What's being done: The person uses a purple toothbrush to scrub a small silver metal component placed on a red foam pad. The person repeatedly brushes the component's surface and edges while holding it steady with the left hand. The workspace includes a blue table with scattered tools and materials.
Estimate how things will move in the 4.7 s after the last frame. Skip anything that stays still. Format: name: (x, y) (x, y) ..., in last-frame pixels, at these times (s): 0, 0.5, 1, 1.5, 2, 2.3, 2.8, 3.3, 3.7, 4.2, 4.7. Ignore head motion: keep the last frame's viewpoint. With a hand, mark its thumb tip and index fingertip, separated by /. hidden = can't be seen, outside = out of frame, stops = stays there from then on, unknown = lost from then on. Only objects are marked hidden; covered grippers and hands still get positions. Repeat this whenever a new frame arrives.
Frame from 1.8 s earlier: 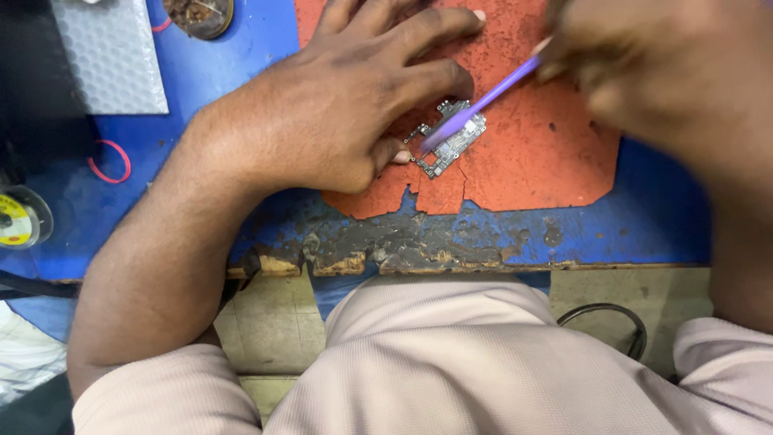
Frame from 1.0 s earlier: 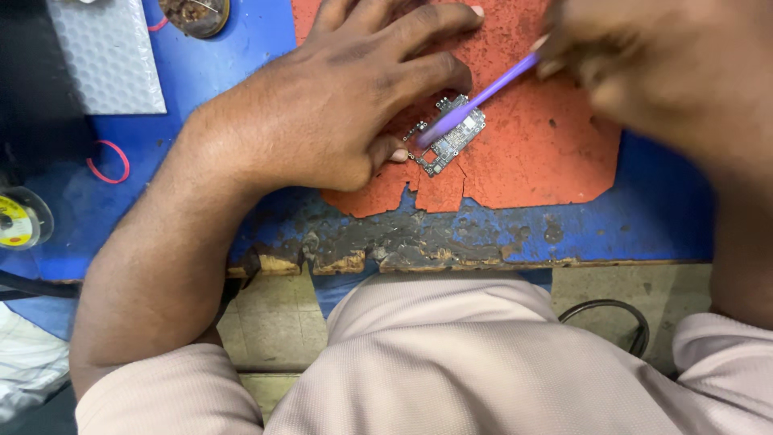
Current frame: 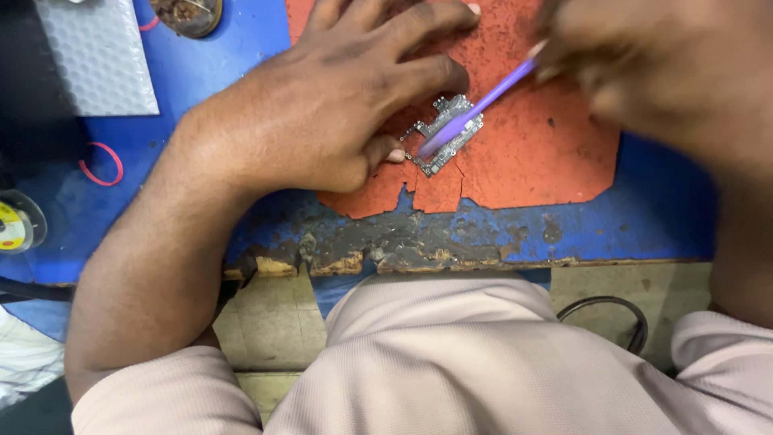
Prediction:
purple toothbrush: (482, 104) (500, 92) (473, 120) (521, 83) (471, 124) (489, 103) (483, 123) (479, 109) (476, 97) (483, 93) (485, 99)
left hand: (391, 149)/(454, 92) (399, 153)/(460, 96) (397, 153)/(457, 95) (401, 149)/(464, 91) (409, 161)/(463, 93) (410, 161)/(464, 93) (408, 164)/(465, 94) (402, 164)/(457, 95) (409, 157)/(460, 88) (400, 164)/(460, 89) (406, 158)/(461, 95)
right hand: (586, 68)/(556, 61) (569, 73)/(545, 65) (575, 83)/(559, 79) (589, 62)/(555, 52) (588, 94)/(567, 81) (576, 62)/(559, 58) (589, 75)/(562, 75) unknown

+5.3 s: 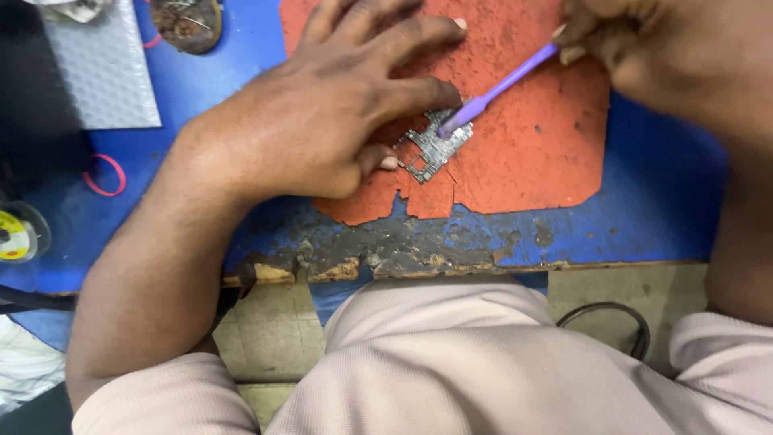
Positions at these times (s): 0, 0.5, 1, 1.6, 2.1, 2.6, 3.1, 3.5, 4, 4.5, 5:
purple toothbrush: (498, 89) (456, 117) (503, 84) (499, 84) (455, 119) (502, 87) (461, 133) (481, 123) (488, 117) (460, 146) (492, 96)
left hand: (395, 164)/(452, 100) (385, 159)/(455, 96) (380, 158)/(452, 97) (386, 160)/(452, 96) (384, 159)/(454, 75) (381, 159)/(449, 94) (384, 162)/(457, 102) (383, 164)/(456, 104) (397, 163)/(459, 103) (391, 164)/(456, 108) (393, 164)/(452, 105)
right hand: (560, 54)/(544, 49) (567, 75)/(550, 77) (561, 53)/(558, 48) (579, 55)/(554, 60) (567, 72)/(551, 78) (560, 55)/(554, 60) (582, 87)/(557, 91) (574, 79)/(555, 84) (576, 72)/(555, 80) (567, 101)/(548, 105) (547, 59)/(540, 66)

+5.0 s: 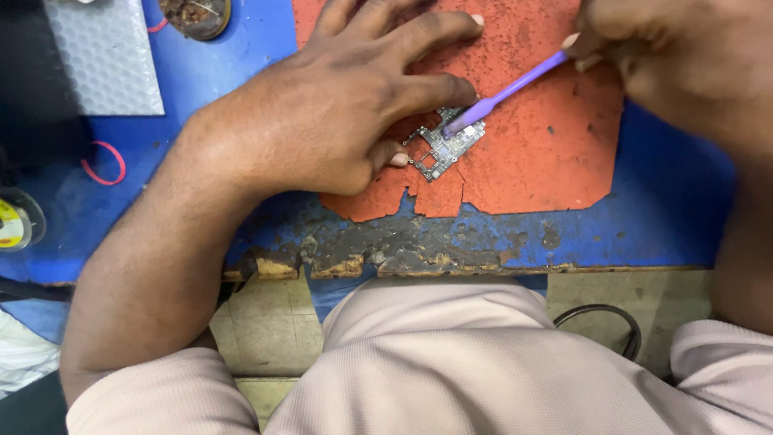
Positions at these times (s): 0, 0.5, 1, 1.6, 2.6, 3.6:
purple toothbrush: (507, 92) (457, 126) (445, 140) (427, 81) (424, 99) (444, 119)
left hand: (404, 158)/(468, 99) (394, 146)/(463, 83) (471, 151)/(497, 109) (395, 56)/(402, 49) (404, 78)/(400, 71) (414, 92)/(406, 84)
right hand: (566, 55)/(558, 62) (566, 85)/(544, 88) (528, 106)/(529, 96) (549, 49)/(538, 43) (547, 60)/(519, 61) (544, 63)/(520, 64)

